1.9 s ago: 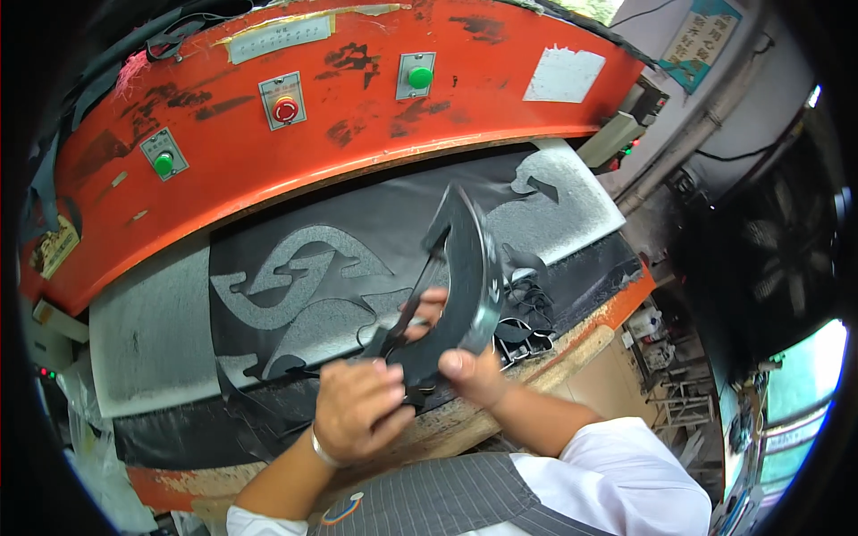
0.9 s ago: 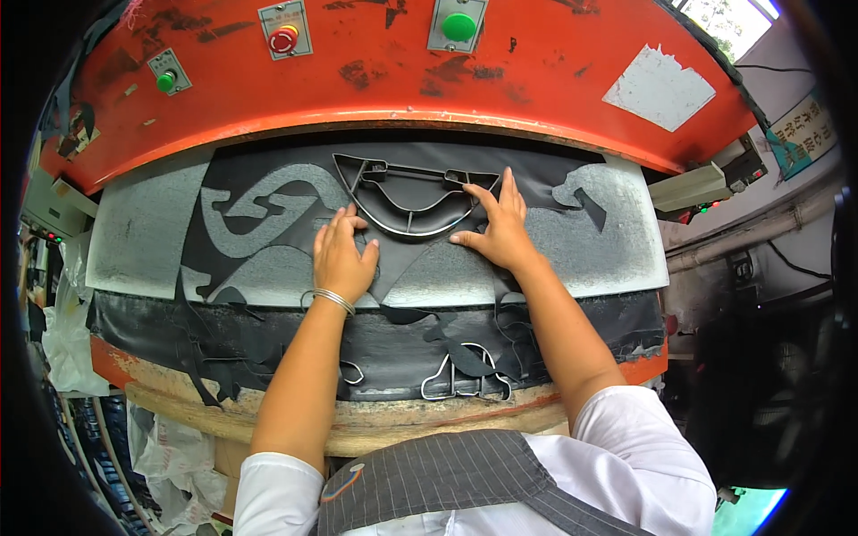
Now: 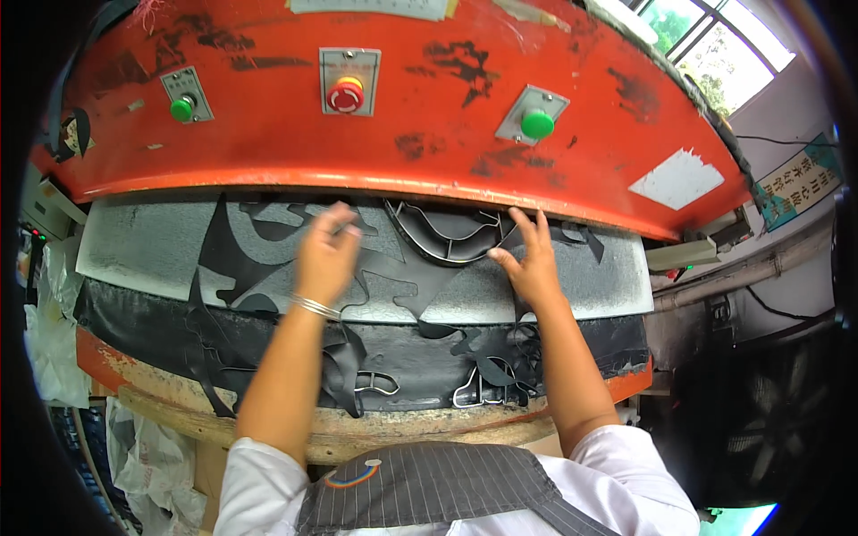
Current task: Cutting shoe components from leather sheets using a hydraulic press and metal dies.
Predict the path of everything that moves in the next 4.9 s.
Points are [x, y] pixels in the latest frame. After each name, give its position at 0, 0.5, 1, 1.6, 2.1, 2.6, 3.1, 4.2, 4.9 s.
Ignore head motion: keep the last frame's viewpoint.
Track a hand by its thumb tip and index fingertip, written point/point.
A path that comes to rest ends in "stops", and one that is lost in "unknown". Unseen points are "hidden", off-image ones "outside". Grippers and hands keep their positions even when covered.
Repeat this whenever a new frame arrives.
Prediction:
large crescent-shaped metal die: [449, 230] hidden hidden [442, 217] [460, 222] [485, 223] [473, 252] [470, 227] [473, 220]
sliding press table with grey cutting board: [369, 288] [369, 288] [374, 314] [443, 280] stops
curved black leather piece: hidden hidden hidden hidden hidden hidden [481, 225] [374, 364] [374, 364]
left hand: [354, 228]/[351, 217] [135, 154]/[136, 181] [402, 448]/[402, 439] [414, 311]/[411, 302] [400, 295]/[400, 277] [400, 243]/[397, 205] [480, 258]/[477, 236] [326, 306]/[319, 277] [393, 236]/[391, 229]
right hand: [490, 254]/[515, 209] [511, 175]/[524, 174] [444, 448]/[433, 424] [407, 259]/[393, 246] [433, 188]/[429, 185] [519, 211]/[523, 213] [521, 235]/[521, 239] [499, 204]/[500, 202] [525, 254]/[529, 223]

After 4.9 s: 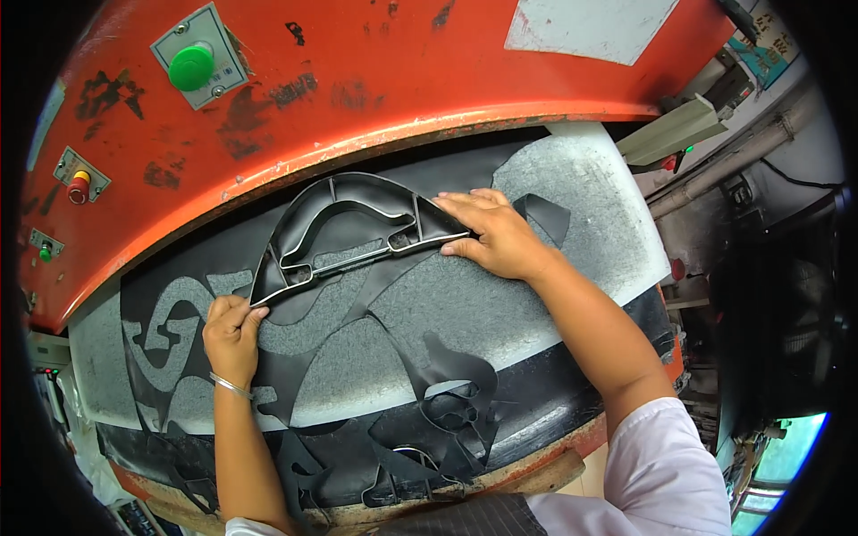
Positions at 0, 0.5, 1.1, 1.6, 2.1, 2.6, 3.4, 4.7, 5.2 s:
large crescent-shaped metal die: [351, 234] [350, 238] [347, 240] [351, 253] [348, 251] [285, 275] hidden [380, 356] [480, 535]
sliding press table with grey cutting board: [382, 335] [382, 335] [382, 335] [382, 335] [382, 335] [382, 335] [276, 370] [275, 290] [275, 290]
curved black leather piece: [302, 476] [302, 476] [302, 476] [302, 476] [302, 476] [302, 476] [302, 476] [364, 508] outside
left hand: [261, 311]/[254, 304] [265, 322]/[258, 313] [271, 315]/[264, 304] [257, 334]/[248, 327] [258, 329]/[249, 323] [104, 330]/[101, 316] [268, 498]/[239, 476] [331, 519]/[331, 499] [417, 516]/[454, 495]
right hand: [444, 253]/[435, 202] [451, 253]/[441, 204] [452, 247]/[446, 194] [458, 253]/[447, 209] [455, 253]/[445, 211] [462, 239]/[474, 199] [454, 523]/[444, 484] [418, 344]/[418, 338] [512, 493]/[497, 507]

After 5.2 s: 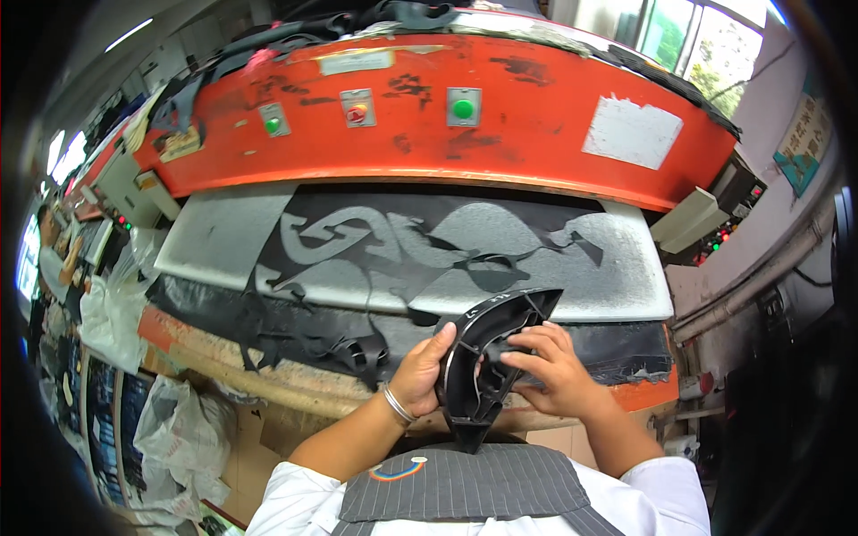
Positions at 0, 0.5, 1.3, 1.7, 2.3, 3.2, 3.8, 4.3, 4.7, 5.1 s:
large crescent-shaped metal die: [485, 355] [243, 435] [233, 515] [285, 456] [335, 340] [275, 324] [268, 325] [272, 333] [277, 320] [277, 320]
small oval metal die: hidden hidden hidden hidden hidden [359, 337] [359, 337] [359, 337] [359, 337] [369, 359]
medium T-shaped metal die: [471, 365] [471, 365] [471, 365] [471, 365] [471, 365] [472, 367] [360, 241] [503, 36] hidden hidden
curved black leather piece: [324, 407] [263, 457] [261, 525] hidden hidden hidden hidden hidden hidden hidden
left hand: [444, 323]/[477, 340] [288, 473]/[290, 443] outside outside [207, 426]/[209, 419] [259, 369]/[254, 332] [315, 382]/[317, 371] [351, 372]/[356, 354] [348, 324]/[346, 324] [342, 347]/[344, 336]
right hand: [520, 390]/[508, 358] [323, 488]/[294, 441] [302, 532]/[283, 514] [333, 467]/[312, 433] [305, 393]/[310, 365] [440, 392]/[445, 377] [373, 246]/[353, 238] [504, 26]/[499, 22] [377, 324]/[373, 314] [388, 371]/[396, 351]

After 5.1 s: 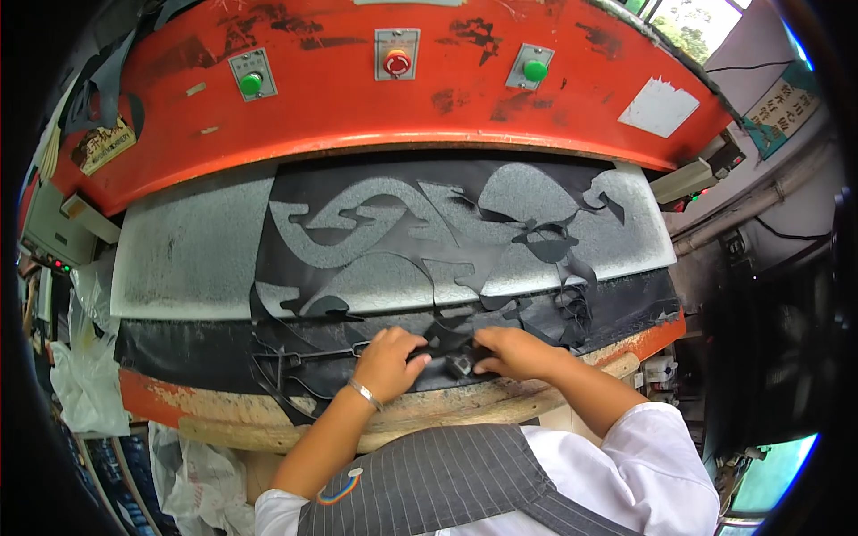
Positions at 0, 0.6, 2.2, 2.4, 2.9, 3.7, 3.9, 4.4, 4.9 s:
small oval metal die: [459, 362] [315, 260] hidden hidden [293, 239] [279, 276] [272, 277] [270, 246] [273, 251]
sliding press table with grey cutting board: [395, 268] [395, 268] [395, 268] [395, 268] [371, 331] [375, 320] stops
left hand: [425, 359]/[420, 344] [270, 289]/[263, 271] [264, 255]/[256, 274] [262, 364]/[260, 377] [273, 397]/[265, 410] [283, 325]/[264, 288] [282, 324]/[260, 287] [276, 240]/[275, 231] [242, 313]/[234, 336]
right hand: [479, 366]/[479, 343] [332, 284]/[342, 269] [561, 119]/[584, 119] [536, 126]/[557, 117] [317, 231]/[323, 213] [281, 280]/[296, 264] [281, 279]/[299, 267] [571, 111]/[587, 110] [580, 131]/[606, 129]

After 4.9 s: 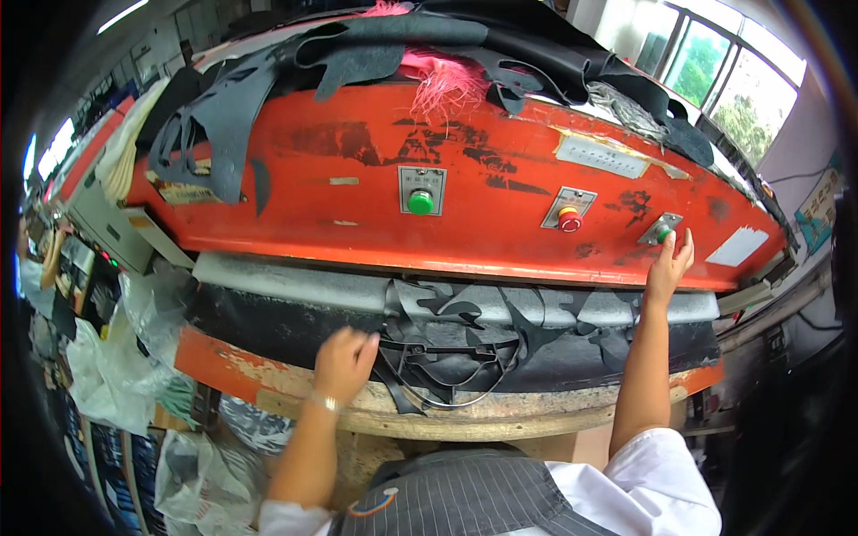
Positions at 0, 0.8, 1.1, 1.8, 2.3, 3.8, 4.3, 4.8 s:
small oval metal die: [404, 283] [400, 284] [388, 294] [520, 299] [512, 300] hidden [508, 222] [562, 238]
sliding press table with grey cutting board: [456, 322] [470, 319] [490, 303] [490, 303] [490, 303] [372, 306] [461, 264] [533, 258]
left hand: [376, 340]/[361, 356] [364, 420]/[358, 422] [403, 337]/[396, 317] [489, 330]/[491, 303] [495, 318]/[496, 284] [508, 390]/[496, 384] [517, 377]/[506, 377] [524, 359]/[520, 355]
right hand: [671, 231]/[689, 228] [426, 322]/[414, 294] [389, 305]/[386, 294] [519, 322]/[521, 294] [525, 322]/[527, 296] [556, 378]/[537, 367] [510, 221]/[494, 222] [571, 254]/[572, 234]

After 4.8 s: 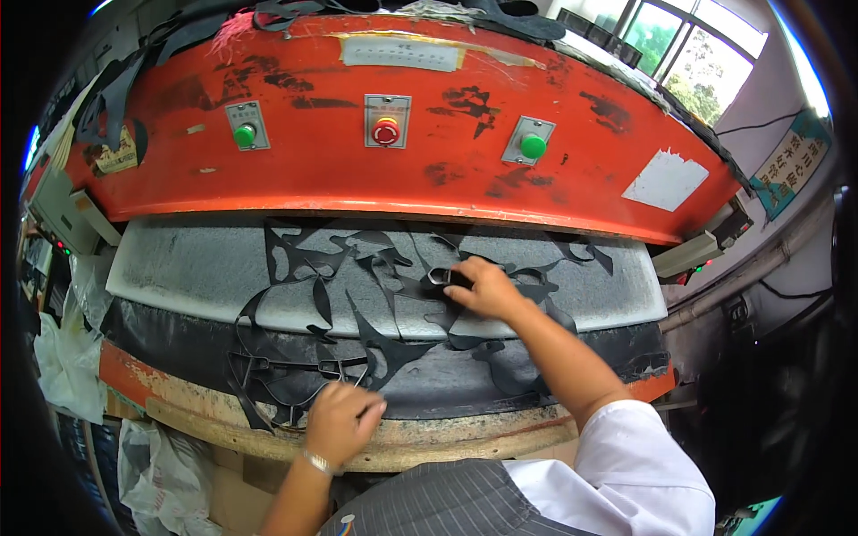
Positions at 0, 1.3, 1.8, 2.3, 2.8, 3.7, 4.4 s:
small oval metal die: [442, 277] hidden hidden [437, 231] [449, 254] [506, 251] [506, 330]
black leather sheet with cutouts: [416, 281] [416, 281] [416, 281] [416, 281] [414, 276] [453, 261] [448, 251]
sliding press table with grey cutting board: [389, 301] [389, 301] [404, 316] [418, 285] stops
left hand: [382, 407]/[378, 403] [280, 171]/[268, 194] [373, 406]/[358, 383] [354, 345]/[351, 346] [329, 219]/[327, 225] [327, 166]/[309, 170] [305, 211]/[289, 219]
right hand: [450, 294]/[454, 272] [539, 188]/[546, 192] [415, 409]/[412, 390] [430, 270]/[448, 236] [453, 269]/[456, 241] [500, 261]/[513, 246] [504, 339]/[517, 323]

